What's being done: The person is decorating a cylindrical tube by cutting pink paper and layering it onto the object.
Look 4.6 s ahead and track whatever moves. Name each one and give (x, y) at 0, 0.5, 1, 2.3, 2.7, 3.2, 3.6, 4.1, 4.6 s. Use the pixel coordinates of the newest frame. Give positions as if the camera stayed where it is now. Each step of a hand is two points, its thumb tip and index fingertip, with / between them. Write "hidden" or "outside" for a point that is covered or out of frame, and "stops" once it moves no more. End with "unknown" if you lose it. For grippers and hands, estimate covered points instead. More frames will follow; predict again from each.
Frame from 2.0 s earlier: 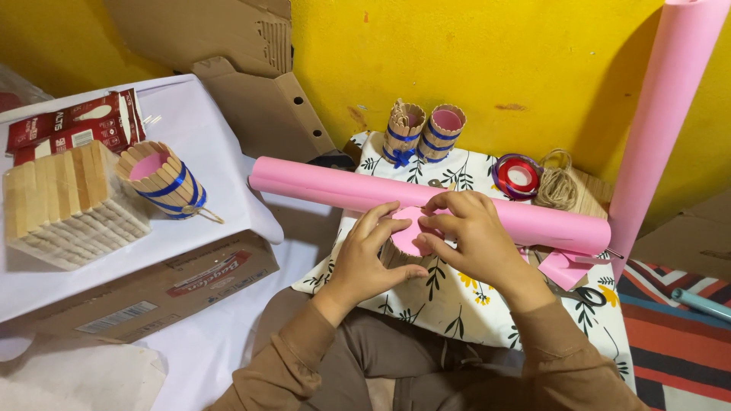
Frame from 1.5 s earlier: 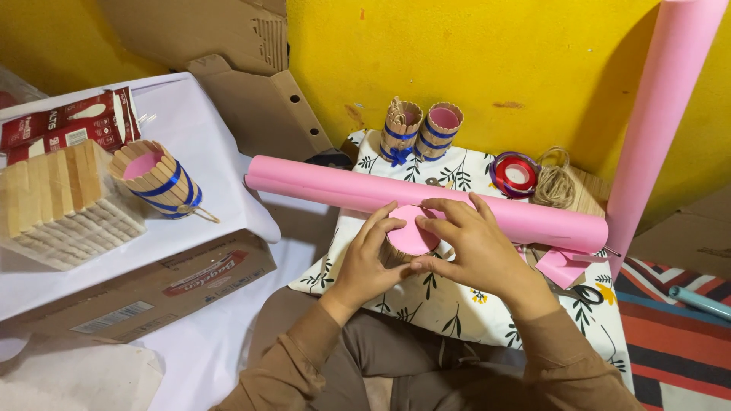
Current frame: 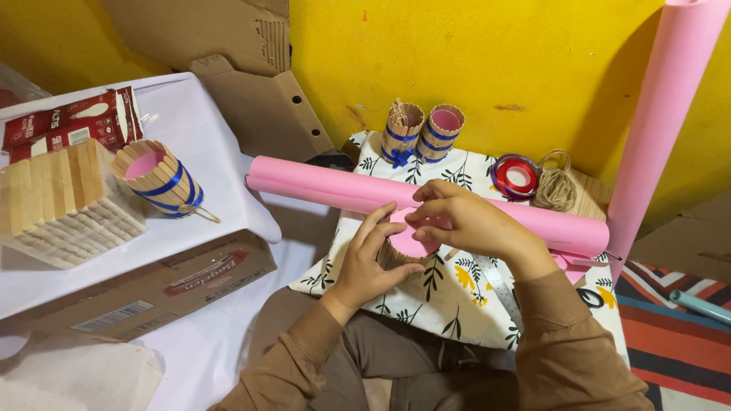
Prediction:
curled pink paper scrap: (572, 267) (572, 267) (572, 267) (572, 267) (572, 267) (574, 270) (609, 285) stops
wooden popsicle stick: hidden hidden hidden (476, 243) (476, 243) (476, 243) (476, 243) (476, 243) (503, 276)
left hand: (425, 269)/(404, 228) (426, 267)/(404, 228) (428, 268)/(401, 229) (361, 301)/(353, 291) (353, 314)/(357, 304) (391, 333)/(397, 320) (403, 339)/(412, 326) (396, 340)/(404, 327) (405, 342)/(410, 328)
right hand: (421, 237)/(417, 227) (421, 241)/(415, 228) (421, 240)/(417, 223) (544, 303)/(541, 299) (573, 295)/(568, 288) (555, 255)/(542, 230) (501, 253)/(513, 254) (478, 242)/(481, 239) (493, 306)/(488, 301)

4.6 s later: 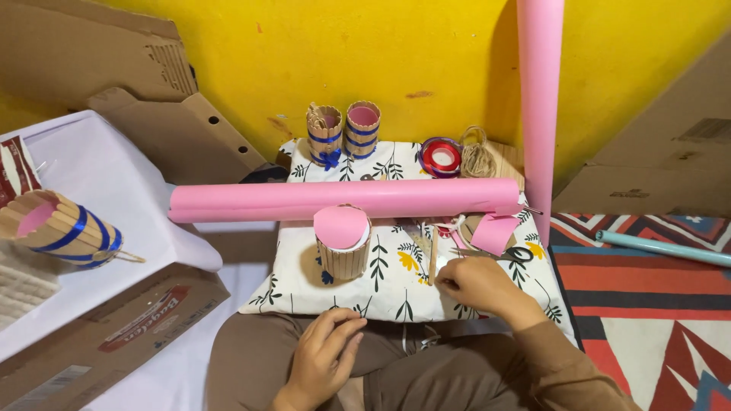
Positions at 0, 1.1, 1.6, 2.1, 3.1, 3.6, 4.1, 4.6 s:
thin white tape roll: (459, 225) (477, 224) (485, 221) (441, 301) (382, 364) (390, 375) (368, 373) (364, 362)
black-handled scissors: (508, 256) (508, 256) (508, 256) (508, 256) (508, 256) (508, 256) (505, 289) (507, 276)
left hand: (361, 338)/(363, 323) (362, 340)/(365, 323) (378, 326)/(381, 306) (424, 322)/(433, 301) (387, 375)/(381, 337) (386, 393)/(405, 366) (375, 367)/(383, 339) (367, 371)/(372, 334)
right hand: (446, 287)/(442, 282) (480, 242)/(489, 246) (518, 224)/(513, 228) (465, 308)/(465, 289) (401, 357)/(399, 355) (413, 341)/(403, 342) (512, 311)/(508, 275) (520, 303)/(505, 260)

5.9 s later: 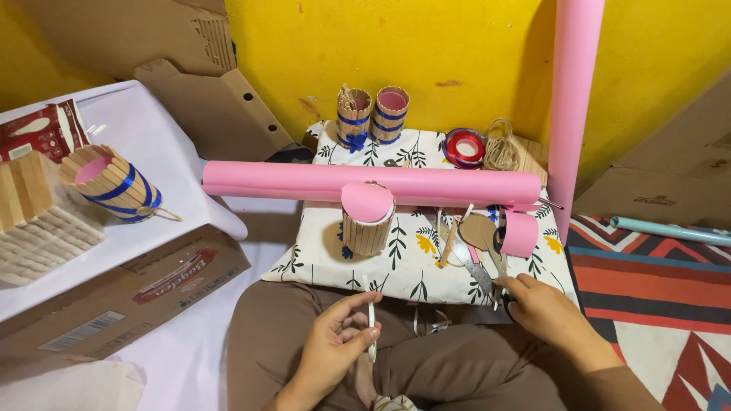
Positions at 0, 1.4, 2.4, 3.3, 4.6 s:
thin white tape roll: (372, 338) (371, 320) (378, 352) (356, 348) (428, 307)
black-handled scissors: (501, 280) (363, 364) (423, 349) (463, 312) (464, 224)
short white tape strip: hidden hidden (383, 303) (360, 284) (437, 299)
left hand: (375, 337)/(376, 297) (372, 314)/(357, 282) (372, 357)/(393, 312) (359, 343)/(367, 286) (426, 317)/(447, 299)
right hand: (519, 306)/(498, 281) (375, 392)/(373, 347) (442, 392)/(433, 350) (476, 345)/(495, 303) (501, 285)/(503, 279)

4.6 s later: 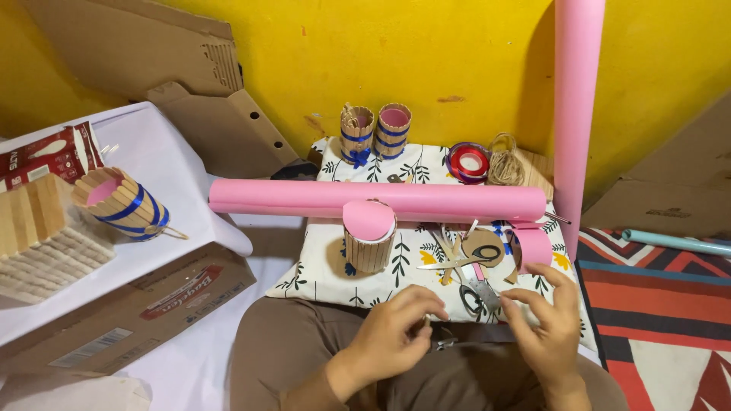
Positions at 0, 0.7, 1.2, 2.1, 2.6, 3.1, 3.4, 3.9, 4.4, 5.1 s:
thin white tape roll: (425, 325) (416, 260) (409, 256) stops
short white tape strip: (434, 317) (402, 256) (380, 213) (388, 218) (389, 219) (390, 220) (390, 222) hidden hidden hidden
left hand: (424, 336)/(444, 318) (427, 287)/(428, 280) (380, 244)/(361, 211) (391, 244)/(376, 213) (389, 241)/(384, 214) (390, 241)/(383, 214) (388, 241)/(385, 210) (388, 241)/(387, 215) stops
right hand: (500, 303)/(503, 297) (456, 270)/(469, 248) (396, 233)/(394, 211) (395, 226)/(421, 187) (393, 226)/(419, 176) (406, 218)/(407, 224) (401, 221)/(406, 227) (400, 224)/(404, 229) (401, 226)/(402, 232) (399, 227)/(401, 234)

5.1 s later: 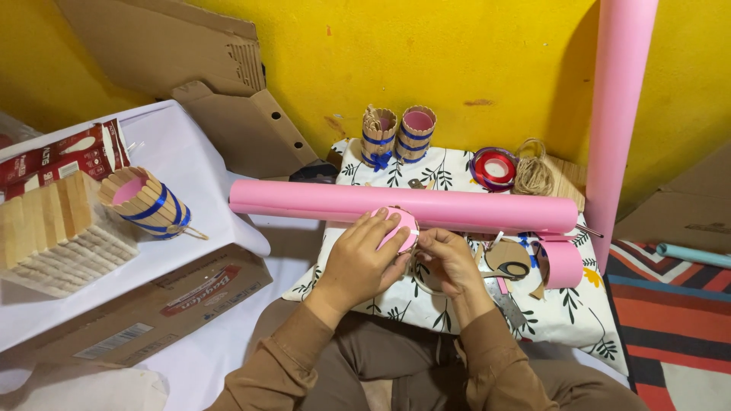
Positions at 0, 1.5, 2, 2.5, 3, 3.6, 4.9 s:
pink paper circle: (400, 228) (390, 236) (388, 238) stops
left hand: (410, 249)/(409, 226) (406, 254)/(389, 230) stops
right hand: (420, 234)/(421, 241) (416, 234)/(406, 229) (414, 238)/(405, 226) (411, 243)/(410, 232) (408, 245)/(406, 238) (412, 241)/(408, 233) (410, 241)/(406, 230)

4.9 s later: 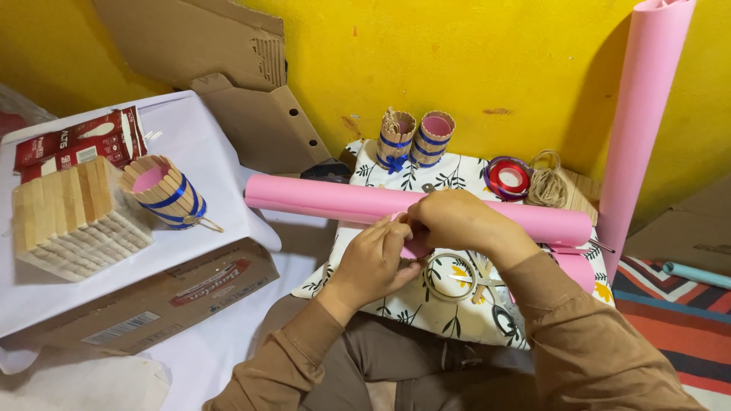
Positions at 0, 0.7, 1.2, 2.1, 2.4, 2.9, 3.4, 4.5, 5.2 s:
pink paper circle: (408, 243) (417, 232) (423, 232) stops
thin white tape roll: (451, 275) (451, 275) (451, 275) (454, 273) (473, 294) (462, 330) (463, 345) (440, 357) (425, 359)
black-handled scissors: (489, 282) (489, 282) (502, 286) (532, 315) (577, 333) (554, 327) (492, 325) (503, 361) (489, 364)
left hand: (420, 261)/(408, 236) (426, 256)/(420, 230) (429, 260)/(418, 231) (459, 299)/(460, 292) (452, 306)/(462, 299) (460, 357)/(465, 352) (461, 356)/(459, 331) (436, 398)/(465, 317) (407, 391)/(457, 321)
right hand: (426, 245)/(421, 233) (505, 245)/(505, 238) (502, 320)/(503, 291) (548, 341)/(548, 311) (585, 367)/(544, 333) (495, 343)/(523, 313) (471, 345)/(479, 307) outside/(503, 359) (488, 404)/(490, 366)

